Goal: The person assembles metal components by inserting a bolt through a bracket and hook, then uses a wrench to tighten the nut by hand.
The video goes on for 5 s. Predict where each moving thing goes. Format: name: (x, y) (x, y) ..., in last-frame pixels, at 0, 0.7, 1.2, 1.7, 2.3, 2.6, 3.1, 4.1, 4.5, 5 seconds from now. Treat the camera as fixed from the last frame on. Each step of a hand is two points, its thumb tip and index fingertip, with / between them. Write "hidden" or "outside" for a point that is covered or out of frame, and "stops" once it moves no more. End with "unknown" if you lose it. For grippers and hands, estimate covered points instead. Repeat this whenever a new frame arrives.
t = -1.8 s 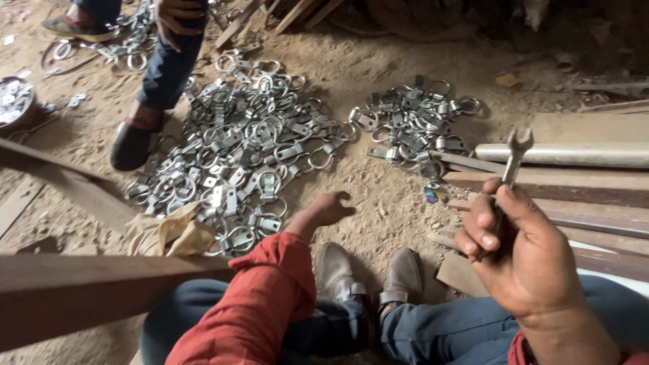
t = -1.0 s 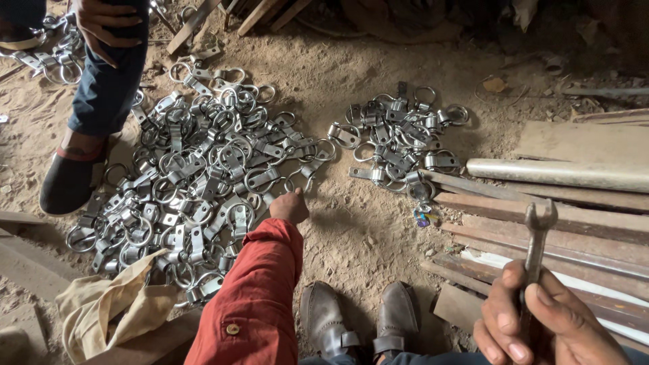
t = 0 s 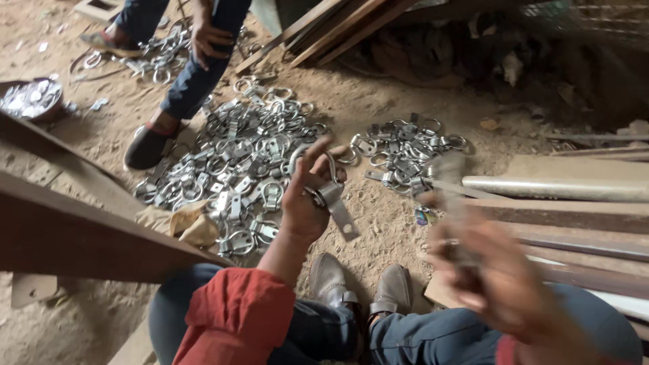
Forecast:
open-ended steel wrench: (453, 208) (448, 172) (394, 227) (395, 238) (388, 220) (381, 228) (375, 232) (384, 235) (382, 234) (403, 236)
steel ring hook with bracket: (327, 190) (336, 192) (352, 206) (345, 210) (337, 203) (337, 204) (339, 206) (350, 209) (352, 208) (370, 215)
left hand: (298, 161)/(328, 140) (294, 150)/(334, 138) (311, 153)/(349, 141) (309, 158)/(334, 157) (303, 151)/(331, 150) (301, 156)/(331, 150) (307, 159)/(334, 161) (327, 197)/(339, 174) (330, 208)/(334, 172) (326, 200)/(339, 174)
right hand: (463, 221)/(431, 205) (430, 204)/(422, 194) (373, 262)/(385, 245) (373, 268)/(384, 257) (391, 229)/(382, 216) (381, 237)/(373, 221) (381, 243)/(367, 236) (388, 244)/(378, 238) (388, 242)/(381, 259) (416, 235)/(395, 235)

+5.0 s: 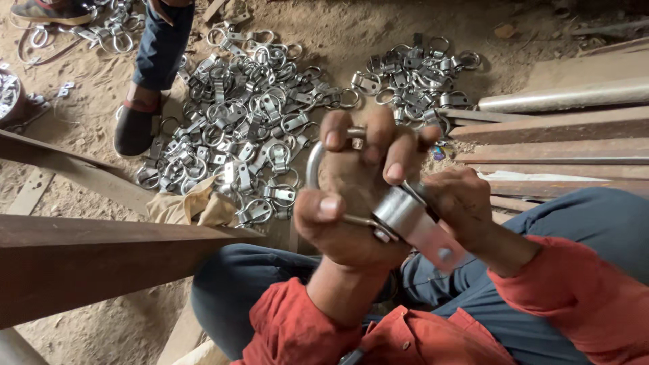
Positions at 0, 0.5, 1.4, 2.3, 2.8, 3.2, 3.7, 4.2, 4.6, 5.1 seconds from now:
open-ended steel wrench: (424, 199) (406, 178) (394, 206) (382, 209) (392, 193) (384, 194) (382, 189) (406, 209) (388, 180) (384, 198)
steel ring hook with bracket: (390, 203) (333, 184) (354, 198) (340, 202) (343, 191) (351, 180) (346, 169) (344, 188) (315, 177) (346, 178)
left hand: (332, 198)/(339, 160) (294, 167)/(301, 129) (309, 184)/(323, 160) (299, 176)/(314, 150) (313, 167)/(337, 119) (342, 162)/(355, 132) (314, 157)/(320, 134) (308, 166)/(315, 160) (279, 158)/(290, 126) (335, 166)/(347, 147)
right hand: (441, 197)/(414, 198) (415, 185)/(396, 194) (402, 209)/(383, 202) (397, 212)/(376, 227) (409, 202)/(387, 213) (400, 197)/(381, 217) (397, 192)/(386, 212) (408, 197)/(395, 197) (400, 180)/(385, 200) (397, 199)/(400, 230)

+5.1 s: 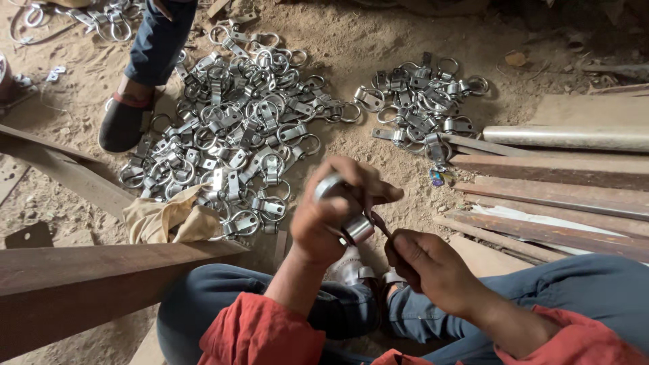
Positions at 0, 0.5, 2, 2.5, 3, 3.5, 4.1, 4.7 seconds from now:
open-ended steel wrench: (385, 231) (389, 240) (457, 175) (464, 184) (403, 220) (448, 193) (416, 213) (470, 207)
steel ring hook with bracket: (350, 219) (352, 240) (347, 201) (352, 232) (349, 220) (373, 222) (360, 222) (346, 212)
left hand: (339, 206)/(355, 184) (310, 205)/(328, 187) (313, 174)/(362, 157) (378, 246)/(392, 202) (284, 164)/(344, 162) (358, 200)/(382, 185) (311, 167)/(367, 161) (306, 166)/(364, 166)
right hand: (399, 235)/(399, 268) (392, 245)/(386, 242) (453, 208)/(437, 219) (461, 205)/(443, 209) (410, 230)/(390, 237) (457, 205)/(447, 228) (414, 234)/(390, 228) (451, 212)/(420, 213)

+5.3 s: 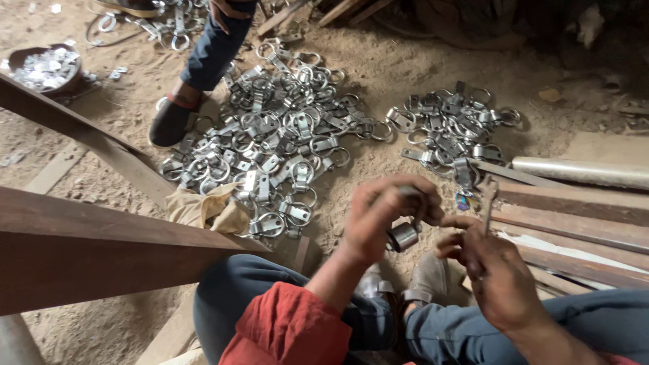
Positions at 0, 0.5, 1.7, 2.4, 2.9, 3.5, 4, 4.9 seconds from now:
open-ended steel wrench: (487, 218) (506, 217) (467, 228) (517, 223) (509, 224) (506, 221) (440, 236) (418, 241)
steel ring hook with bracket: (404, 223) (386, 209) (401, 232) (401, 214) (394, 202) (384, 212) (390, 211) (402, 221)
left hand: (396, 193)/(431, 195) (337, 160)/(404, 167) (354, 174)/(415, 186) (397, 211)/(426, 196) (403, 208)/(422, 188) (338, 157)/(383, 155) (337, 156)/(379, 149) (390, 178)/(414, 172)
right hand: (475, 226)/(444, 223) (490, 227)/(448, 230) (456, 236)/(436, 250) (505, 220)/(494, 257) (498, 222)/(482, 248) (486, 232)/(466, 215) (456, 247)/(440, 255) (426, 254)/(403, 248)

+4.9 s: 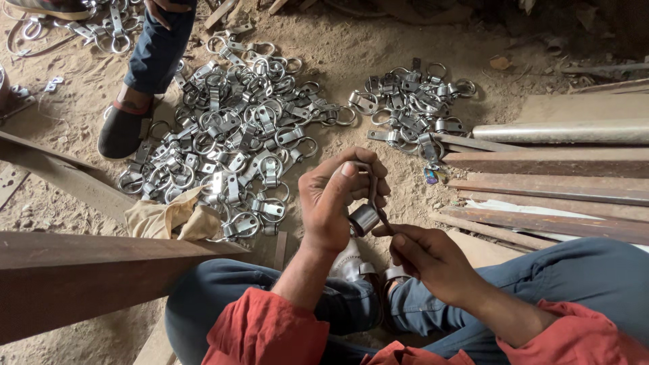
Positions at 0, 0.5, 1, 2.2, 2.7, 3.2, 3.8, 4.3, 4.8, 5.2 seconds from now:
open-ended steel wrench: (388, 226) (391, 229) (392, 224) (437, 191) (457, 190) (404, 219) (451, 178) (392, 214) (445, 162) (386, 108)
steel ring hook with bracket: (364, 208) (367, 212) (362, 205) (352, 199) (358, 196) (364, 213) (399, 169) hidden hidden hidden
left hand: (347, 166)/(372, 158) (358, 171)/(378, 163) (340, 168)/(367, 161) (290, 159)/(372, 159) (334, 166)/(373, 160) (299, 155)/(337, 152) (277, 151)/(292, 143) (334, 168)/(343, 166) (367, 179)/(376, 179) (402, 254)/(399, 235)
right hand: (397, 238)/(375, 235) (401, 242)/(376, 234) (402, 238)/(379, 233) (443, 207)/(418, 215) (457, 202)/(443, 208) (392, 251)/(391, 243) (439, 194)/(437, 195) (382, 233)/(372, 220) (440, 176)/(420, 183) (380, 110)/(386, 116)

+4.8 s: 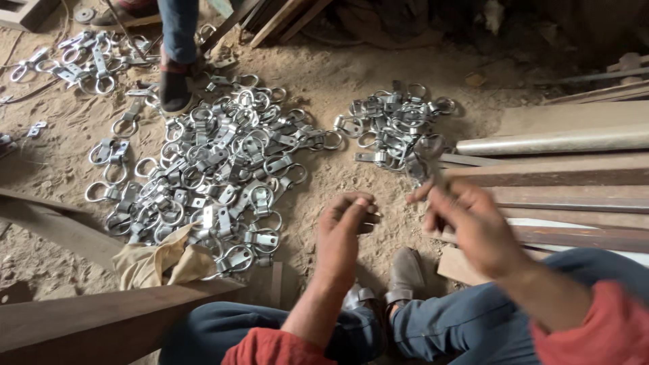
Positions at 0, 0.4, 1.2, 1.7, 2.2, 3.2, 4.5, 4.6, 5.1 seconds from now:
open-ended steel wrench: (436, 180) (371, 125) (322, 153) (383, 105) (419, 191) (382, 248) (392, 257) (392, 258) (399, 268)
steel ring hook with bracket: (321, 140) (321, 140) (316, 139) (365, 128) (417, 237) (340, 221) (359, 233) (358, 234) (371, 249)
left hand: (361, 203)/(370, 201) (403, 275)/(397, 254) (400, 286)/(402, 282) (382, 229)/(354, 187) (426, 235)/(401, 240) (306, 208)/(341, 213) (343, 199)/(357, 218) (343, 199)/(358, 217) (361, 205)/(377, 233)
right hand: (433, 195)/(414, 203) (365, 128)/(371, 133) (334, 160)/(332, 157) (385, 132)/(381, 107) (415, 221)/(403, 198) (392, 264)/(385, 255) (393, 263)/(412, 291) (393, 265)/(411, 291) (409, 286)/(399, 260)

